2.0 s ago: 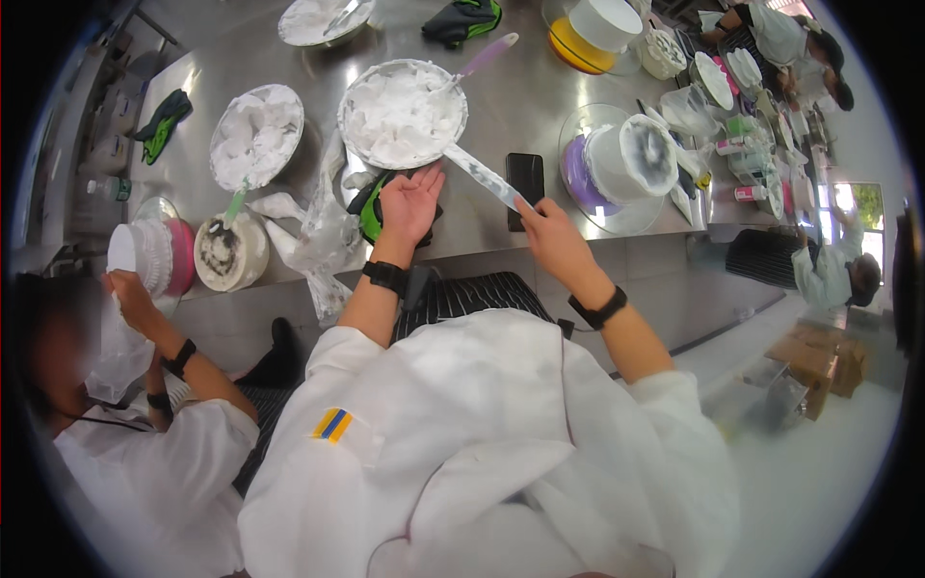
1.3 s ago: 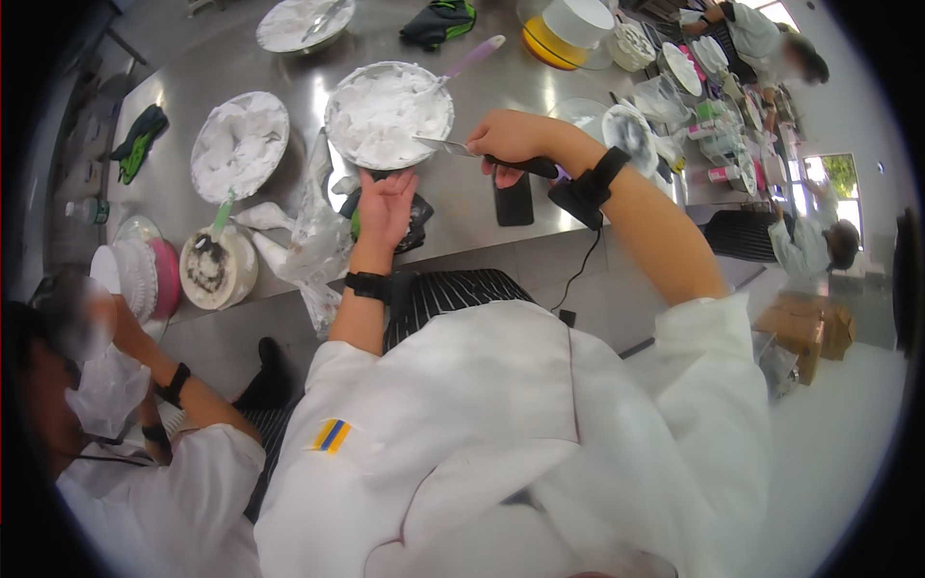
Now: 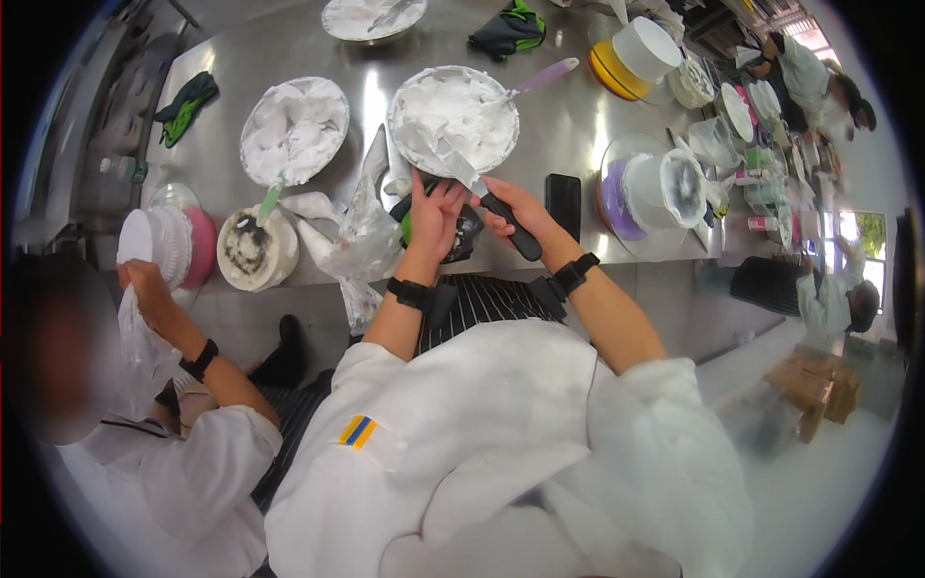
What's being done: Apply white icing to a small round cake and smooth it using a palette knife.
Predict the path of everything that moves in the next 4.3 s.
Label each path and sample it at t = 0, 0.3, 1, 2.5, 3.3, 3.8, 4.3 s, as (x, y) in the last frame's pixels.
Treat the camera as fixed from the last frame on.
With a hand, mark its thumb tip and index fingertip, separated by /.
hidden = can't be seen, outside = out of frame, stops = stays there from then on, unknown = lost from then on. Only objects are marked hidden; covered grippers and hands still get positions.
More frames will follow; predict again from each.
palette knife with black handle: (484, 195) (569, 187) (713, 238) (704, 230) (708, 225) (707, 221) (704, 235)
purple turntable with glass top: (627, 198) (627, 198) (627, 198) (627, 198) (623, 218) stops
left hand: (449, 196)/(417, 165) (485, 224)/(481, 201) (607, 237)/(593, 210) (596, 231)/(577, 207) (596, 238)/(584, 216) (597, 250)/(590, 228) (604, 252)/(591, 226)
right hand: (493, 182)/(473, 190) (598, 202)/(570, 190) (713, 271)/(718, 250) (709, 268)/(710, 246) (711, 263)/(715, 242) (712, 258)/(712, 238) (717, 266)/(714, 249)

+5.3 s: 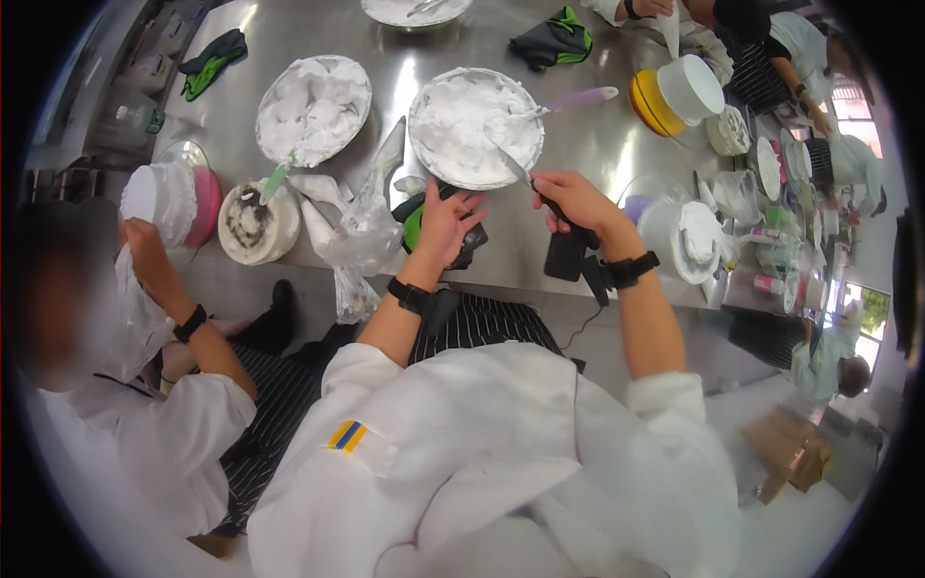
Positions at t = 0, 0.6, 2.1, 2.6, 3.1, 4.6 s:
palette knife with black handle: (532, 182) (500, 205) (702, 285) (699, 276) (706, 288) (713, 290)
left hand: (464, 207)/(436, 170) (461, 214)/(437, 174) (711, 507)/(710, 514) (727, 554)/(720, 558) (610, 307)/(605, 297) (777, 521)/(819, 497)
right hand: (542, 179)/(529, 182) (514, 197)/(494, 208) (699, 324)/(707, 305) (696, 318)/(702, 298) (702, 329)/(709, 308) (706, 329)/(715, 309)

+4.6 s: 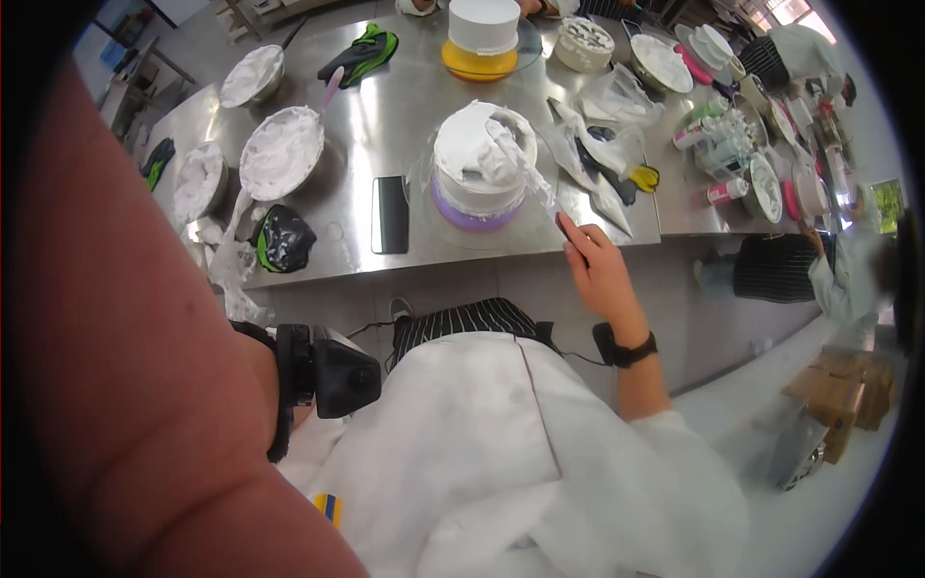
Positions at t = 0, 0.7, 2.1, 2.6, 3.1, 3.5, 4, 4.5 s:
palette knife with black handle: (543, 192) (533, 198) (523, 206) (534, 198) (540, 197) (545, 181) (537, 200) (523, 200)
right hand: (568, 248)/(561, 215) (561, 258)/(555, 225) (550, 267)/(541, 234) (552, 259)/(547, 225) (576, 251)/(563, 217) (569, 248)/(562, 217) (569, 256)/(559, 225) (551, 252)/(547, 221)

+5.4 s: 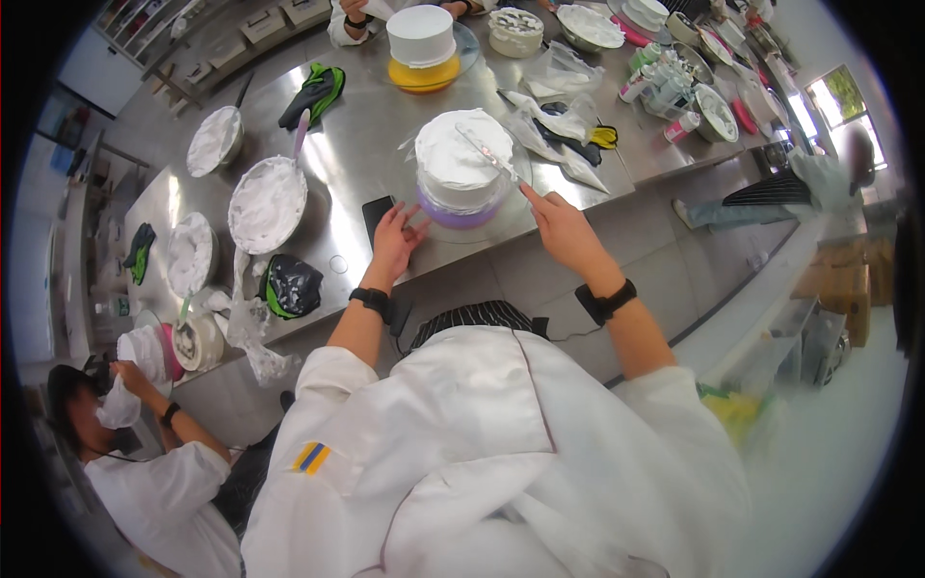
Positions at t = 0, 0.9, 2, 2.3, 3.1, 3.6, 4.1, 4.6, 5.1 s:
palette knife with black handle: (503, 168) (500, 181) (501, 183) (503, 184) stops
left hand: (408, 214)/(406, 205) (428, 259)/(418, 223) (421, 253)/(412, 219) (424, 261)/(422, 224) (423, 265)/(419, 229) (428, 264)/(425, 227) (421, 256)/(414, 219) (419, 258)/(420, 224) (413, 259)/(413, 223)
right hand: (538, 214)/(525, 186) (528, 230)/(518, 200) (527, 228)/(518, 201) (529, 230)/(521, 203) (529, 235)/(518, 207) stops

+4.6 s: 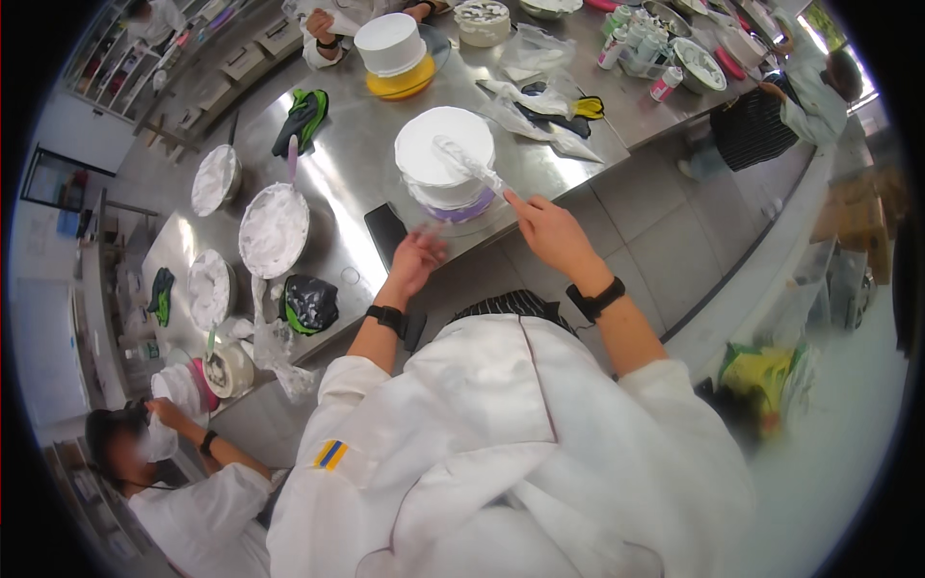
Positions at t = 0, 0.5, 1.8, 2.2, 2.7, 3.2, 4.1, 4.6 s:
palette knife with black handle: (488, 178) (487, 178) (480, 190) (451, 200) (306, 245) (330, 277) (368, 302) (441, 258)
left hand: (426, 257)/(422, 224) (420, 259)/(416, 224) (419, 244)/(416, 211) (425, 266)/(427, 231) (312, 281)/(313, 267) (300, 283)/(300, 261) (299, 295)/(302, 267) (347, 310)/(342, 278)
right hand: (522, 219)/(508, 194) (520, 219)/(506, 194) (520, 227)/(500, 203) (496, 230)/(471, 214) (337, 270)/(322, 253) (361, 301)/(343, 283) (388, 316)/(397, 307) (478, 317)/(480, 277)

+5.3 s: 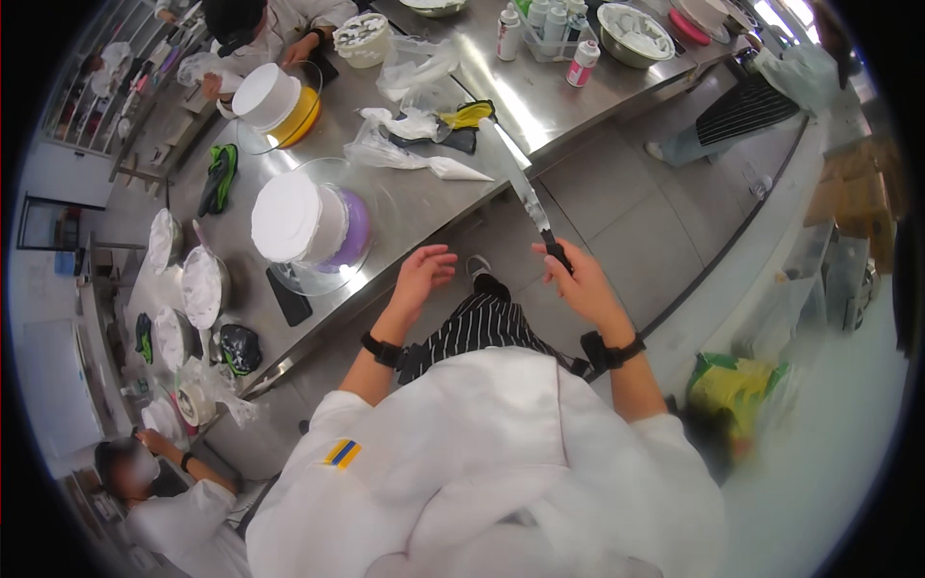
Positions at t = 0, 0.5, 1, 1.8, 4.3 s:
palette knife with black handle: (529, 198) (535, 122) (538, 100) (567, 91) (551, 248)
grey and yellow cloth: (452, 126) (452, 126) (452, 126) (477, 110) (555, 360)
left hand: (440, 263)/(447, 247) (444, 153)/(442, 143) (430, 143)/(424, 131) (466, 109)/(450, 96) (561, 357)/(550, 349)
right hand: (550, 260)/(541, 241) (546, 175)/(548, 163) (564, 141)/(560, 130) (600, 131)/(591, 119) (577, 289)/(562, 254)

